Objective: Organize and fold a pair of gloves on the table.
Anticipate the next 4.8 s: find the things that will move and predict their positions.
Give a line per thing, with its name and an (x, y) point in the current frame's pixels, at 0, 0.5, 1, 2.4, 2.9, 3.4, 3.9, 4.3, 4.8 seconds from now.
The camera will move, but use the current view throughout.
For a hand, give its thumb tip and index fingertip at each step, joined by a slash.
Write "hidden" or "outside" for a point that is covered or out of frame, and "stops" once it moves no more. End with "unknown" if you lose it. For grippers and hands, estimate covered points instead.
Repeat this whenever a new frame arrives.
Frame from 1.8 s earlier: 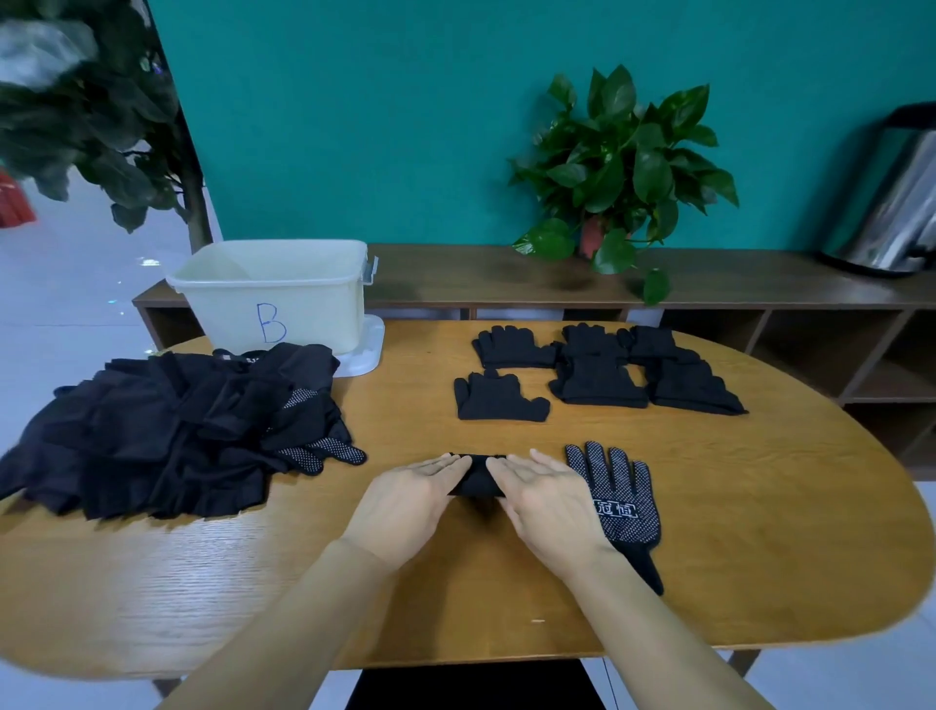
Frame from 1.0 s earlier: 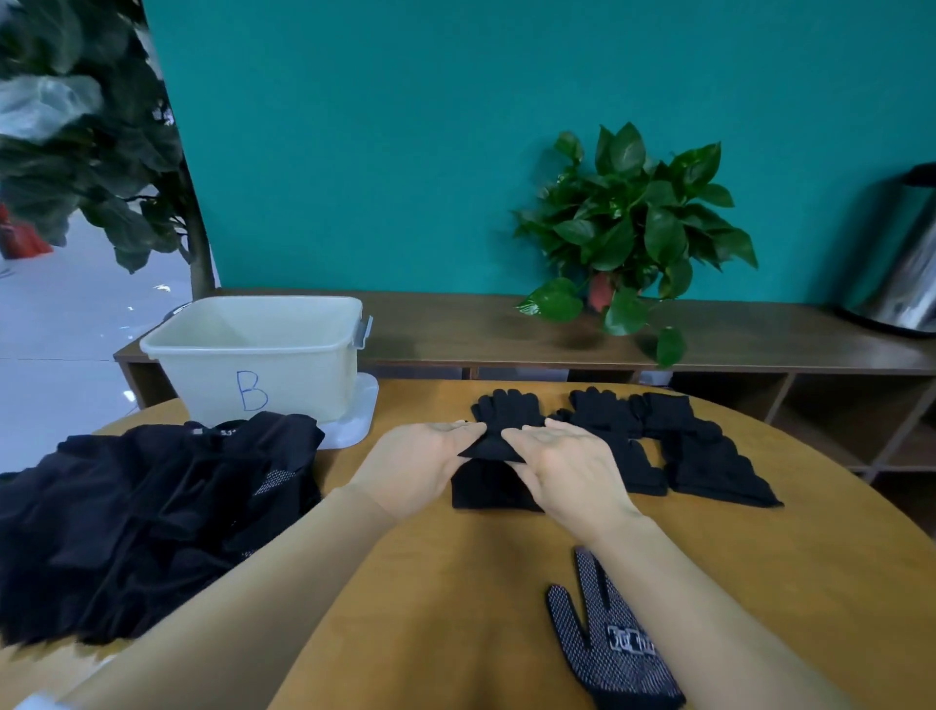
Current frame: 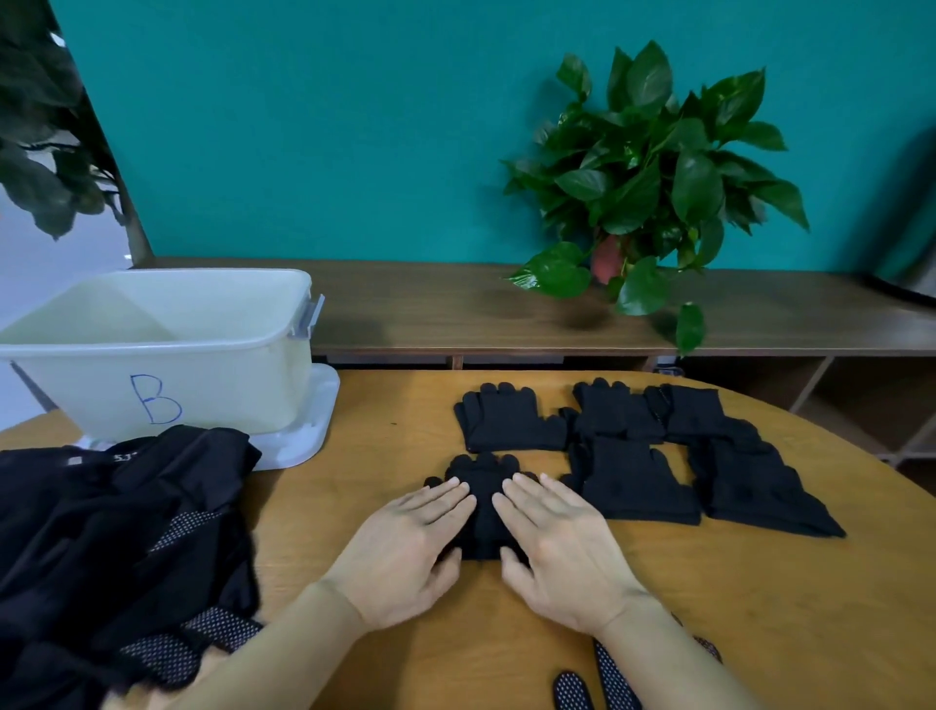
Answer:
folded pair of black gloves: (483, 507) (492, 475) (490, 477) (484, 483) stops
black dotted-grip glove: (187, 600) (187, 600) (187, 600) (187, 600) (170, 628) outside outside outside outside
left hand: (459, 547)/(474, 502) (470, 530)/(480, 497) (462, 542)/(467, 484) (106, 552)/(89, 491) (110, 570)/(84, 491) outside outside outside outside/(665, 705)
right hand: (504, 541)/(498, 498) (511, 525)/(507, 490) (512, 550)/(510, 492) (98, 535)/(129, 527) (114, 540)/(130, 535) outside outside outside (737, 705)/outside

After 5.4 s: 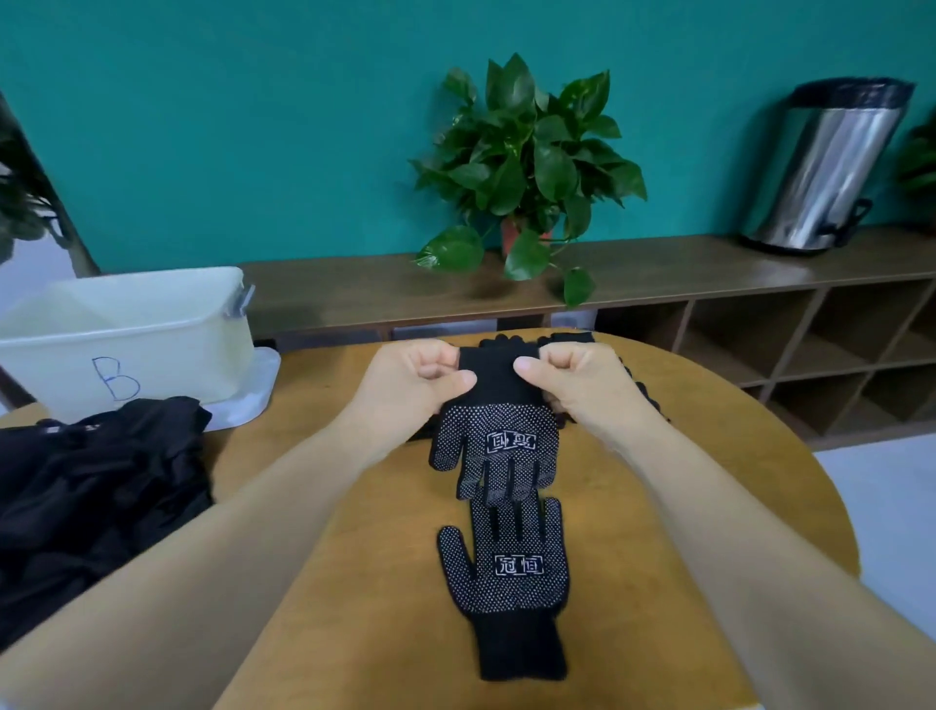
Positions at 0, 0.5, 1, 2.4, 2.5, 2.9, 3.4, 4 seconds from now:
black dotted-grip glove: (499, 425) (499, 415) (507, 457) (512, 498) (511, 456) (506, 429) (507, 498) (509, 559)
left hand: (471, 378)/(477, 374) (474, 388)/(481, 385) (482, 429)/(491, 424) (491, 498)/(480, 515) (492, 436)/(482, 452) (490, 411)/(485, 421) (483, 510)/(481, 530) (468, 625)/(493, 609)
right hand: (514, 361)/(555, 392) (512, 372)/(541, 397) (521, 415)/(566, 441) (532, 487)/(551, 513) (526, 423)/(561, 450) (520, 401)/(552, 426) (527, 500)/(540, 524) (558, 667)/(523, 603)

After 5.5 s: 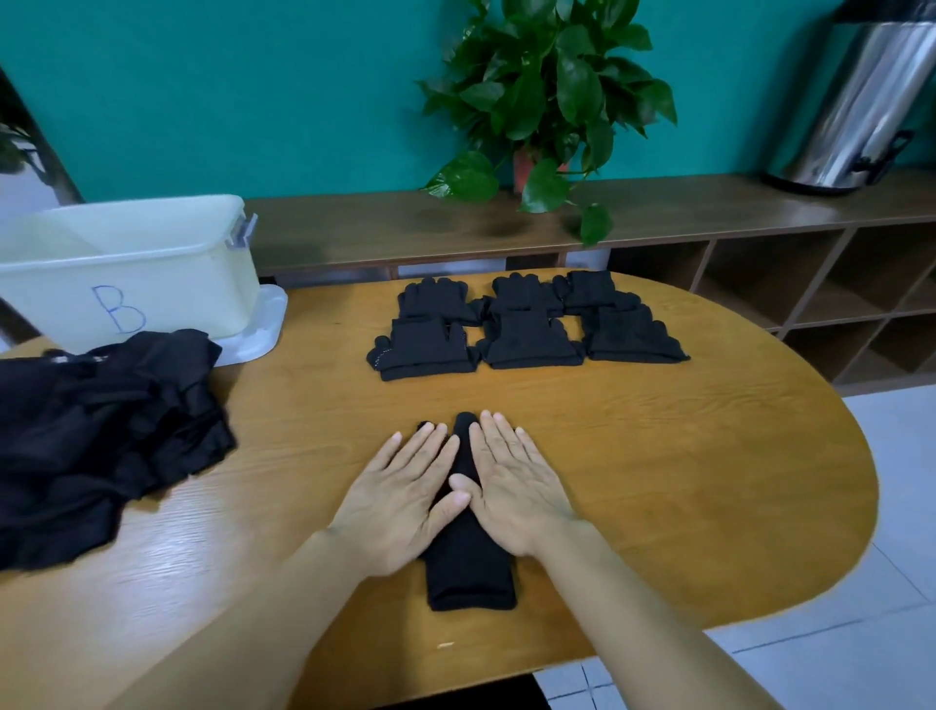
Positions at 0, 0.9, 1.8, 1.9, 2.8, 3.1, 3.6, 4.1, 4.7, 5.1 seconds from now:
black dotted-grip glove: (471, 600) (459, 557) (470, 530) (472, 518) (473, 477) (462, 485) (465, 484) (478, 470) (471, 464) (459, 459)
black dotted-grip glove: (467, 520) (450, 528) (460, 513) (461, 505) (470, 472) (458, 486) (462, 483) (476, 470) (469, 461) (456, 458)
left hand: (464, 494)/(456, 429) (453, 637)/(462, 553) (438, 571)/(447, 523) (428, 544)/(443, 519) (439, 473)/(423, 440) (472, 506)/(460, 432) (425, 542)/(412, 443) (460, 497)/(469, 459) (468, 494)/(467, 430) (426, 517)/(446, 461)
right hand: (459, 470)/(475, 415) (473, 595)/(476, 534) (476, 565)/(464, 509) (496, 553)/(489, 499) (507, 472)/(518, 456) (456, 488)/(468, 426) (508, 509)/(518, 439) (492, 514)/(494, 484) (493, 519)/(485, 469) (506, 503)/(477, 482)

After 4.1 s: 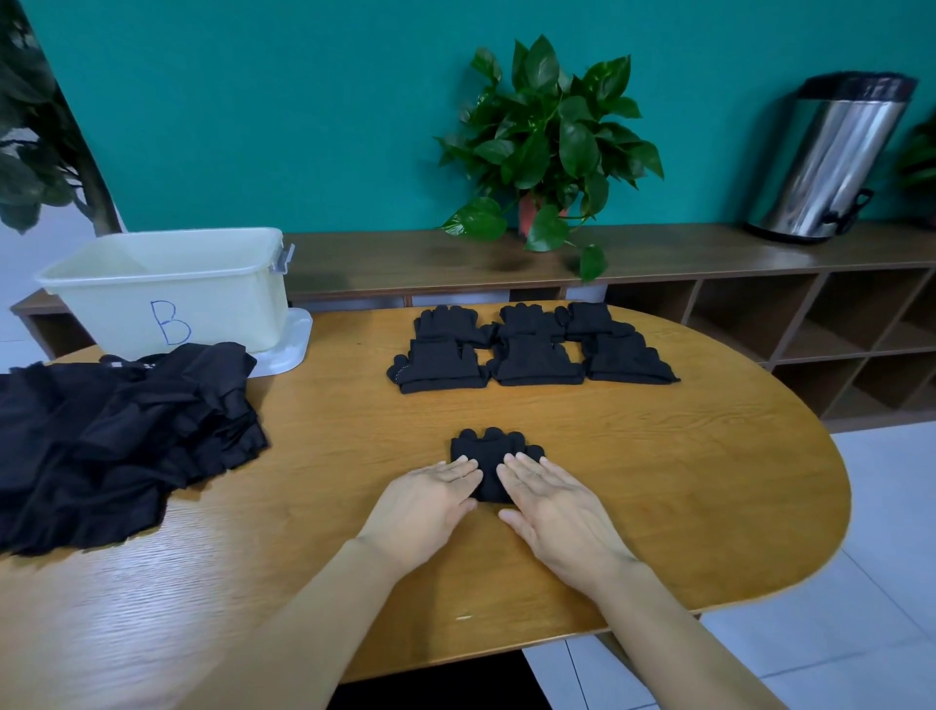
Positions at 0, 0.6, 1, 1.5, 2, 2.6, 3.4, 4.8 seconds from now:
black dotted-grip glove: (491, 468) (487, 467) (478, 460) (450, 410) (443, 291) (439, 380) (453, 364) (464, 354)
black dotted-grip glove: (491, 464) (487, 463) (478, 458) (449, 407) (443, 288) (439, 376) (453, 361) (463, 352)
left hand: (474, 493)/(482, 461) (484, 487)/(481, 434) (443, 513)/(462, 461) (419, 390)/(435, 356) (417, 271)/(429, 244) (418, 383)/(428, 356) (435, 358)/(444, 339) (193, 488)/(178, 425)
right hand: (504, 507)/(504, 485) (503, 519)/(496, 472) (516, 500)/(491, 479) (473, 390)/(454, 377) (469, 276)/(451, 259) (468, 394)/(448, 361) (458, 380)/(460, 374) (265, 461)/(282, 392)

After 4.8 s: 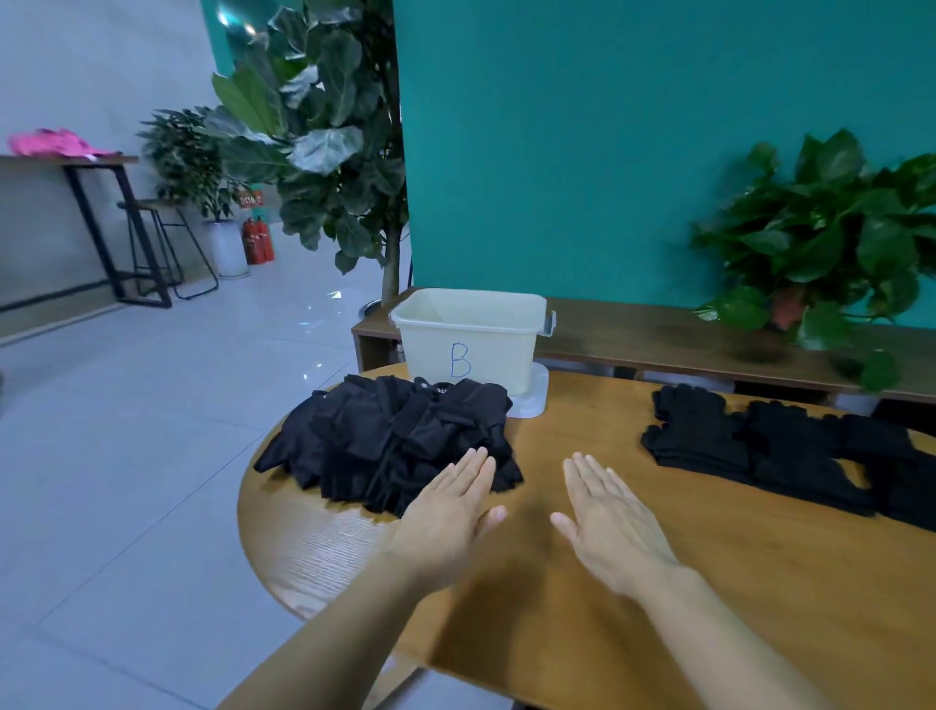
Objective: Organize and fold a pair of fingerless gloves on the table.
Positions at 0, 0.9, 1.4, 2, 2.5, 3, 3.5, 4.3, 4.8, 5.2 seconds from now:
black fingerless glove: hidden (442, 448) (442, 448) (466, 471) (448, 474) (475, 462) (575, 456) (653, 416) (671, 481) (685, 521)
pile of black gloves: (392, 442) (394, 472) (421, 487) (423, 477) (417, 488) (398, 469) stops
left hand: (506, 504)/(492, 449) (432, 443)/(405, 416) (458, 474)/(436, 434) (450, 455)/(429, 422) (449, 468)/(428, 436) (463, 435)/(458, 425) (559, 396)/(569, 392) (672, 392)/(677, 383) (651, 412)/(666, 411) (650, 448)/(653, 441)
right hand: (553, 499)/(568, 444) (449, 441)/(464, 412) (492, 480)/(507, 441) (483, 439)/(487, 421) (447, 441)/(453, 417) (489, 433)/(489, 421) (608, 399)/(632, 434) (648, 403)/(636, 391) (693, 427)/(693, 385) (707, 463)/(708, 456)

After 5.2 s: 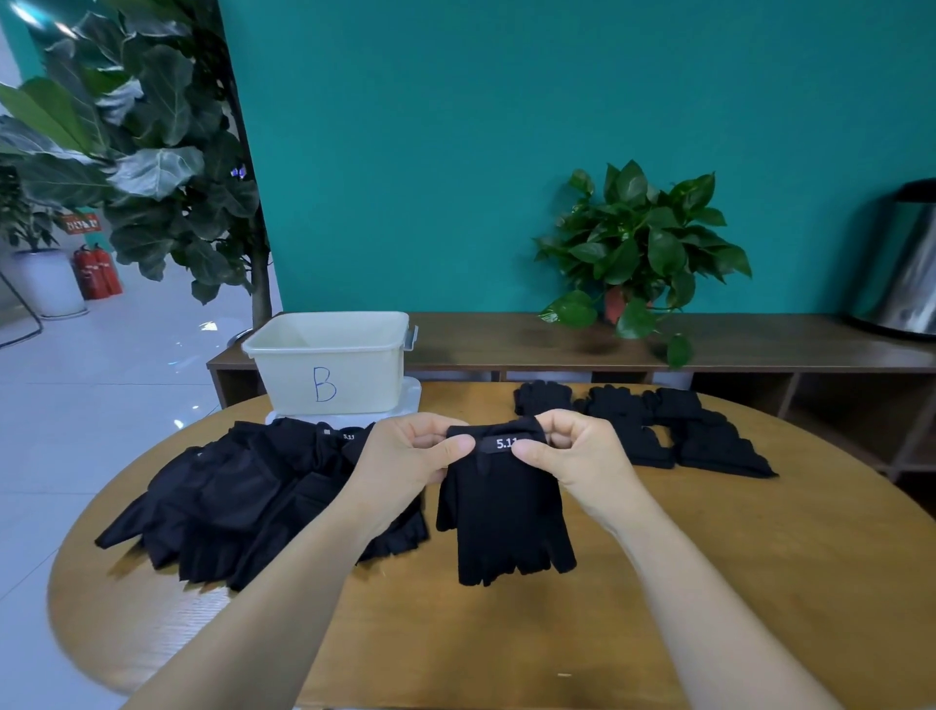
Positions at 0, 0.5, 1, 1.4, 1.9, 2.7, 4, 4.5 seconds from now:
black fingerless glove: (505, 501) (507, 454) (509, 496) (510, 532) (505, 531) (504, 531) (490, 532) (490, 532)
pile of black gloves: (256, 498) (256, 498) (256, 498) (256, 498) (256, 498) (256, 498) (256, 498) (275, 513)
left hand: (469, 442)/(474, 435) (486, 412)/(492, 407) (488, 524)/(494, 509) (460, 541)/(483, 522) (502, 539)/(488, 493) (488, 571)/(475, 515) (363, 462)/(354, 434) (373, 456)/(344, 453)
right hand: (515, 447)/(515, 441) (526, 422)/(526, 422) (534, 526)/(525, 509) (567, 543)/(544, 518) (508, 535)/(516, 496) (513, 569)/(516, 523) (401, 457)/(405, 434) (371, 441)/(384, 433)

